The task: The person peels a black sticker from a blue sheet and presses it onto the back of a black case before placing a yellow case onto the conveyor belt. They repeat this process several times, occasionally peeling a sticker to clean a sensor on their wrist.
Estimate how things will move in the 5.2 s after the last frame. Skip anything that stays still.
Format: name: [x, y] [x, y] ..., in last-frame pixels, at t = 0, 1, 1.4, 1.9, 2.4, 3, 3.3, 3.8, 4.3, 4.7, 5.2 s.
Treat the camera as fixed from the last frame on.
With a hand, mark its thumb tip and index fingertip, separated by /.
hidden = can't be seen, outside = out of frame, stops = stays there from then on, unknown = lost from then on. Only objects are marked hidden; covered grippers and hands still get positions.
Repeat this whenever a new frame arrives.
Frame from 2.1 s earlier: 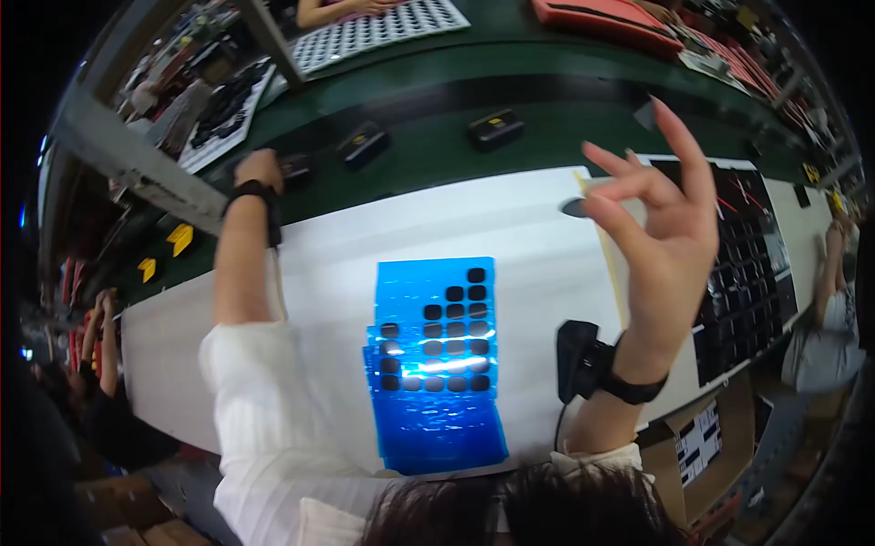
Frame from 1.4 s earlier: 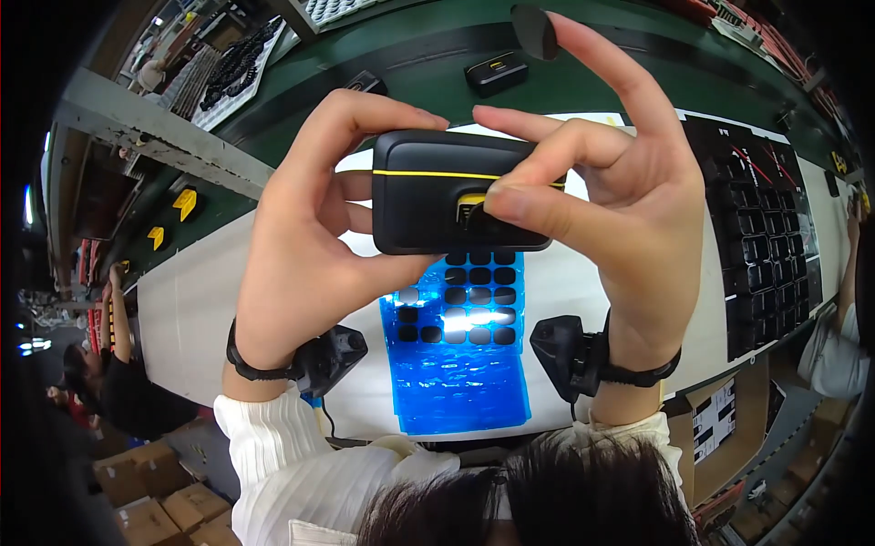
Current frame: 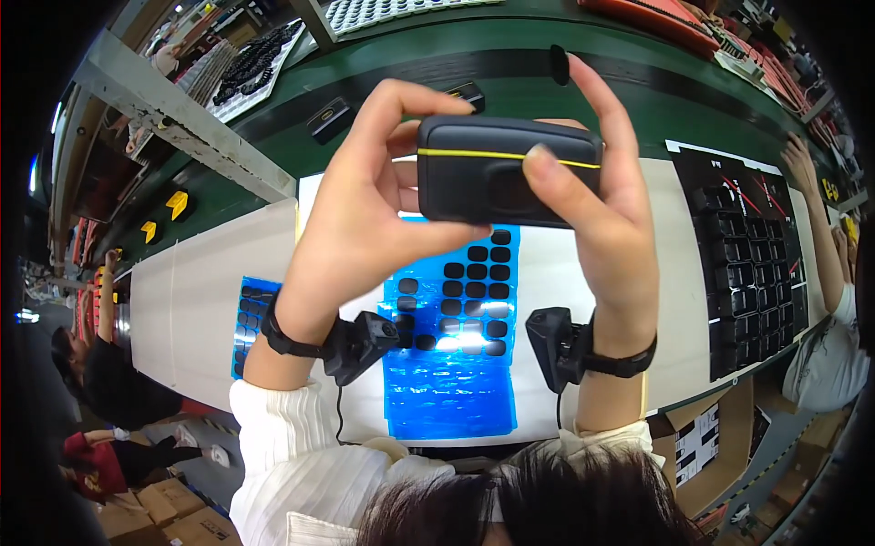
black earbud case with yellow interior: [509, 171] [523, 102] stops
black earbud case with yellow stripe: [330, 119] [330, 119] [298, 120] [393, 149] [413, 193] stops
black earbud case with yellow interior: [465, 97] [465, 97] [465, 97] [465, 97] [382, 112] [503, 89] [485, 95] [475, 105] [387, 147] [413, 203] [399, 197]
black sticker: [559, 64] [649, 148] [636, 152] [636, 137] [622, 149] [608, 148] [624, 146] [617, 148] [523, 195] [443, 236] [441, 223]
left hand: [487, 238]/[458, 104] [513, 102]/[522, 66] [294, 121]/[290, 122] [375, 181]/[365, 145] [380, 127]/[366, 90] [511, 106]/[488, 83] [492, 104]/[464, 94] [476, 137]/[453, 110] [448, 237]/[411, 130] [454, 271]/[409, 152] [448, 268]/[403, 141]
right hand: [540, 153]/[572, 69] [656, 135]/[658, 128] [641, 137]/[644, 130] [637, 139]/[641, 131] [633, 141]/[637, 136] [622, 145]/[624, 139] [636, 143]/[638, 137] [631, 143]/[632, 139] [539, 179]/[542, 177] [465, 226]/[469, 224] [453, 216]/[466, 208]

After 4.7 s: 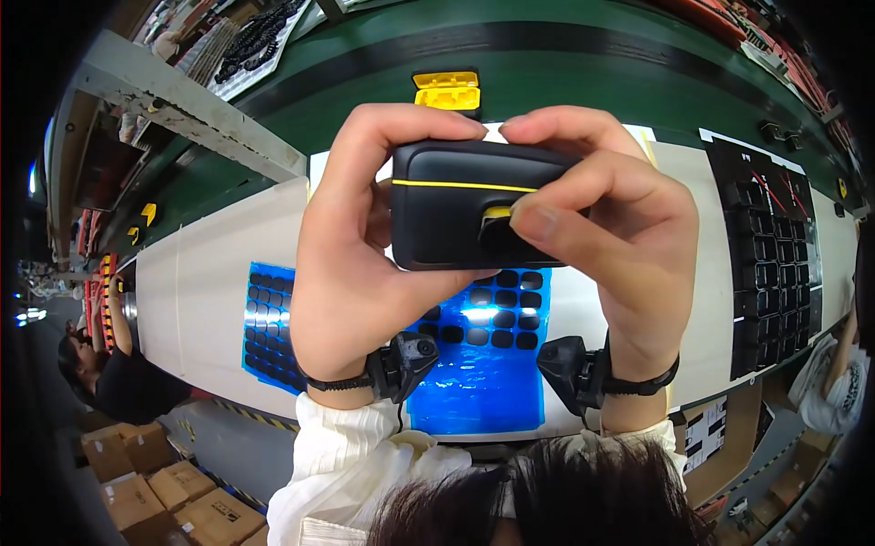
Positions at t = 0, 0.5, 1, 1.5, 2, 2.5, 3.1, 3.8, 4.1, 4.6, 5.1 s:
black earbud case with yellow interior: [485, 205] [477, 200] [491, 234] [496, 169] [519, 161] [526, 172] [407, 77] [350, 99] stops
blue sheet of black stickers: [481, 303] [481, 303] [481, 303] [481, 303] [481, 303] [481, 303] [481, 303] [481, 303] [481, 303] [481, 303] [478, 277]
black sticker: [503, 238] [499, 221] [510, 253] [504, 187] hidden hidden hidden hidden hidden hidden hidden
left hand: [505, 274]/[458, 129] [498, 270]/[449, 114] [509, 290]/[435, 135] [526, 244]/[471, 109] [510, 181]/[469, 94] [519, 217]/[495, 91] [397, 97]/[396, 56] [487, 188]/[484, 149] [458, 190]/[465, 140] [446, 178]/[446, 128] [454, 153]/[450, 125]
right hand: [529, 226]/[536, 225] [515, 212]/[533, 204] [506, 187]/[583, 23] [542, 145]/[557, 63] [535, 177]/[588, 52] [587, 117]/[608, 88] [589, 142]/[598, 113] [532, 231]/[529, 184] [523, 224]/[529, 202] [533, 228]/[517, 190] [559, 236]/[541, 156]

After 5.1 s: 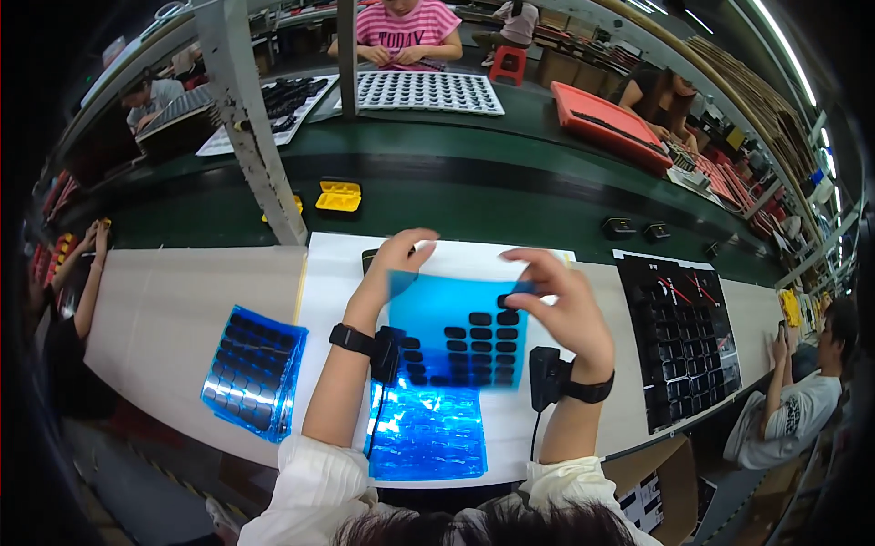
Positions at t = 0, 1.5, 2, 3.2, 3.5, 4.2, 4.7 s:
blue sheet of black stickers: [455, 332] [487, 279] [490, 293] [452, 274] [467, 268] [498, 292] [469, 290]
black sticker: hidden hidden hidden [531, 221] [484, 219] [522, 211] [579, 210]
left hand: [434, 256]/[433, 236] [483, 255]/[507, 254] [485, 255]/[504, 263] [449, 248]/[457, 239] [440, 250]/[448, 243] [421, 275]/[439, 277] [446, 275]/[475, 274]
right hand: [508, 309]/[504, 259] [494, 283]/[499, 257] [505, 289]/[518, 272] [465, 317]/[541, 226] [441, 313]/[495, 223] [464, 303]/[544, 213] [464, 320]/[588, 206]

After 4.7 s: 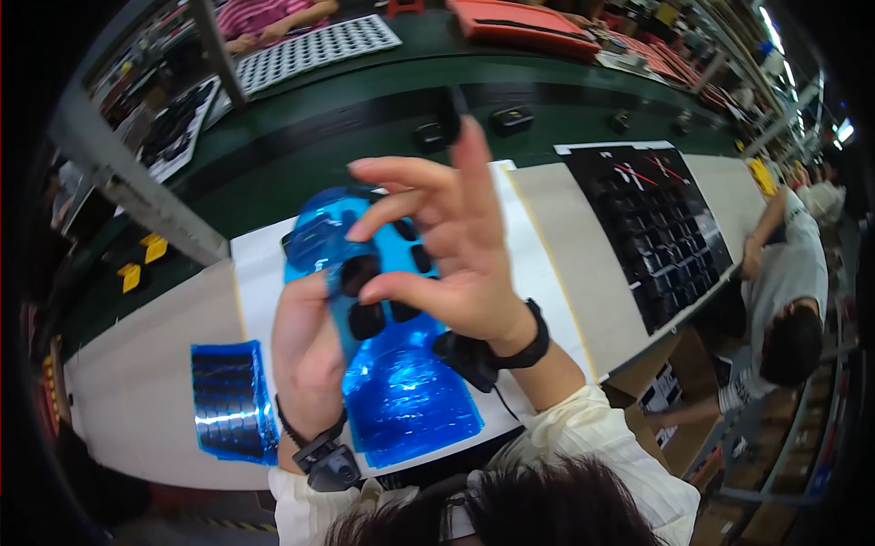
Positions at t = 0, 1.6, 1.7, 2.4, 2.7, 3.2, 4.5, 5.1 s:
black earbud case with yellow interior: [432, 136] [432, 136] [432, 136] [432, 136] [432, 136] [358, 149] [390, 242] [397, 226]
blue sheet of black stickers: [358, 262] [385, 248] [386, 249] [435, 275] [415, 315] stops
black sticker: [448, 115] [484, 101] [486, 102] [569, 72] [533, 77] [557, 85] hidden hidden
black sticker: hidden [405, 236] [409, 236] [504, 106] [489, 108] [520, 111] [423, 137] [414, 133]
black sticker: hidden [392, 308] [396, 308] [485, 196] [472, 205] [502, 179] [407, 264] [388, 246]
left hand: [331, 253]/[364, 237] [368, 263]/[396, 235] [368, 261]/[397, 234] [382, 278]/[392, 269] [324, 254]/[310, 236] [328, 172]/[318, 138] [409, 276]/[359, 168] [400, 273]/[352, 172]
right hand: [361, 301]/[449, 105] [398, 300]/[486, 101] [401, 302]/[485, 102] [506, 189]/[588, 77] [490, 184]/[547, 82] [513, 164]/[562, 91] [485, 268]/[516, 181] [469, 278]/[509, 182]

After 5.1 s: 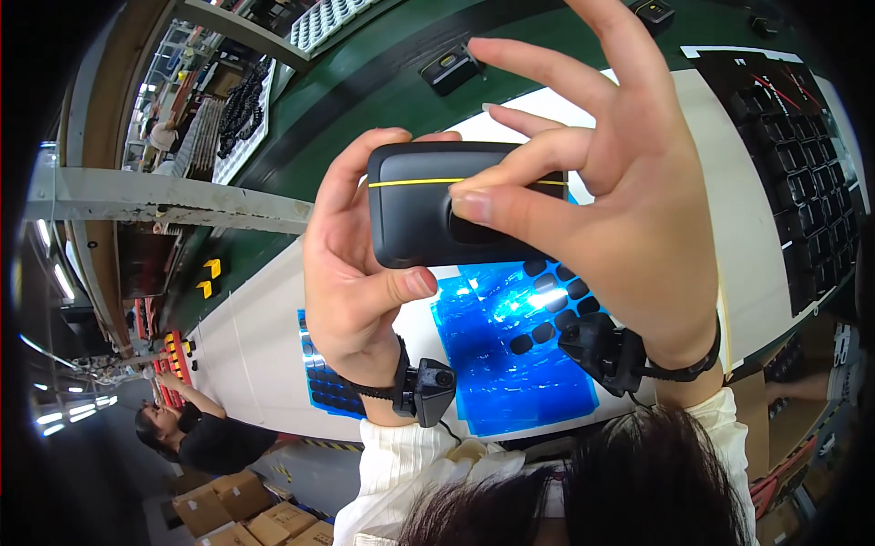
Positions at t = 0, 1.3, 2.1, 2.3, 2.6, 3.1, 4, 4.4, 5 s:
black earbud case with yellow interior: [465, 202] [531, 157] [631, 53] [648, 49] [617, 45] [457, 31] [356, 85] stops
black earbud case with yellow interior: [448, 68] [448, 68] [448, 68] [448, 68] [448, 68] [448, 68] [343, 126] [328, 137] [458, 158]
black sticker: hidden hidden hidden hidden hidden hidden [743, 8] outside outside
black sticker: [472, 52] hidden [724, 53] [736, 56] [759, 67] [742, 51] [718, 52] [612, 69] [524, 142]
left hand: [464, 287]/[401, 124] [506, 204]/[454, 94] [534, 53]/[522, 30] [616, 78]/[594, 52] [612, 91]/[598, 85] [451, 2]/[456, 14] [360, 87]/[357, 82] [330, 160]/[322, 144] [483, 207]/[442, 131]
right hand: [584, 270]/[640, 107] [575, 73]/outside [735, 55]/[771, 27] unknown

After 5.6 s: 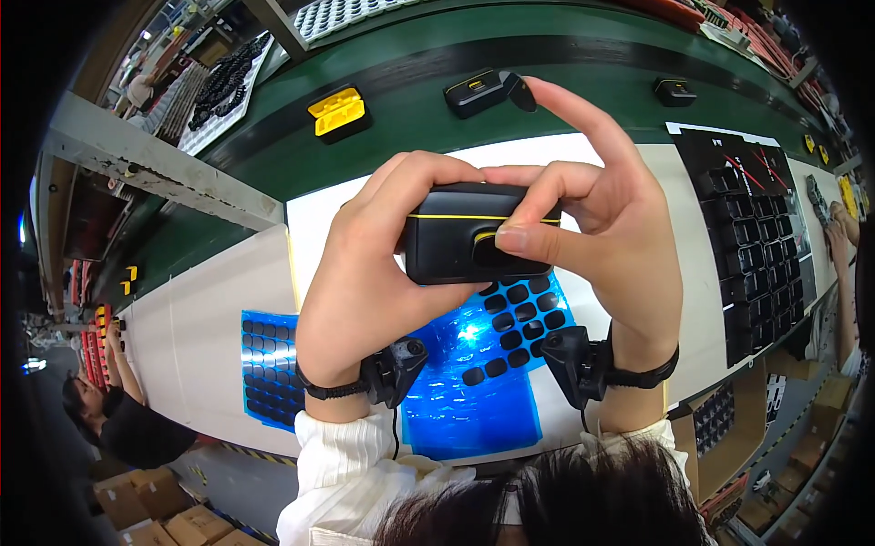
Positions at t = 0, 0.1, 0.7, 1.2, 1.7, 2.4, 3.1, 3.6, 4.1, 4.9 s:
black earbud case with yellow interior: [479, 232] [479, 232] [480, 250] [484, 227] [507, 200] [504, 92] [490, 93] stops
black earbud case with yellow stripe: [474, 93] [474, 93] [474, 93] [474, 93] [474, 93] [474, 93] [370, 106] [461, 211] [461, 215] [471, 212]
black sticker: [520, 91] [515, 93] [492, 45] [537, 77] [559, 41] [651, 130] [611, 157] [480, 235] [481, 237] [489, 227]
black sticker: [492, 251] [492, 250] [502, 270] [485, 241] hidden hidden hidden hidden hidden hidden
left hand: [467, 285]/[472, 182] [468, 285]/[474, 181] [476, 280]/[469, 196] [491, 280]/[467, 165] [475, 226]/[448, 118] [479, 119]/[471, 70] [386, 135]/[360, 93] [456, 288]/[436, 140] [457, 290]/[437, 144] [463, 293]/[431, 134]
right hand: [499, 244]/[534, 93] [500, 243]/[531, 96] [499, 261]/[518, 82] [517, 221]/[549, 90] [510, 189]/[573, 61] [662, 128]/[664, 117] [626, 148]/[633, 147] [498, 223]/[511, 221] [495, 223]/[514, 224] [511, 201]/[516, 101]

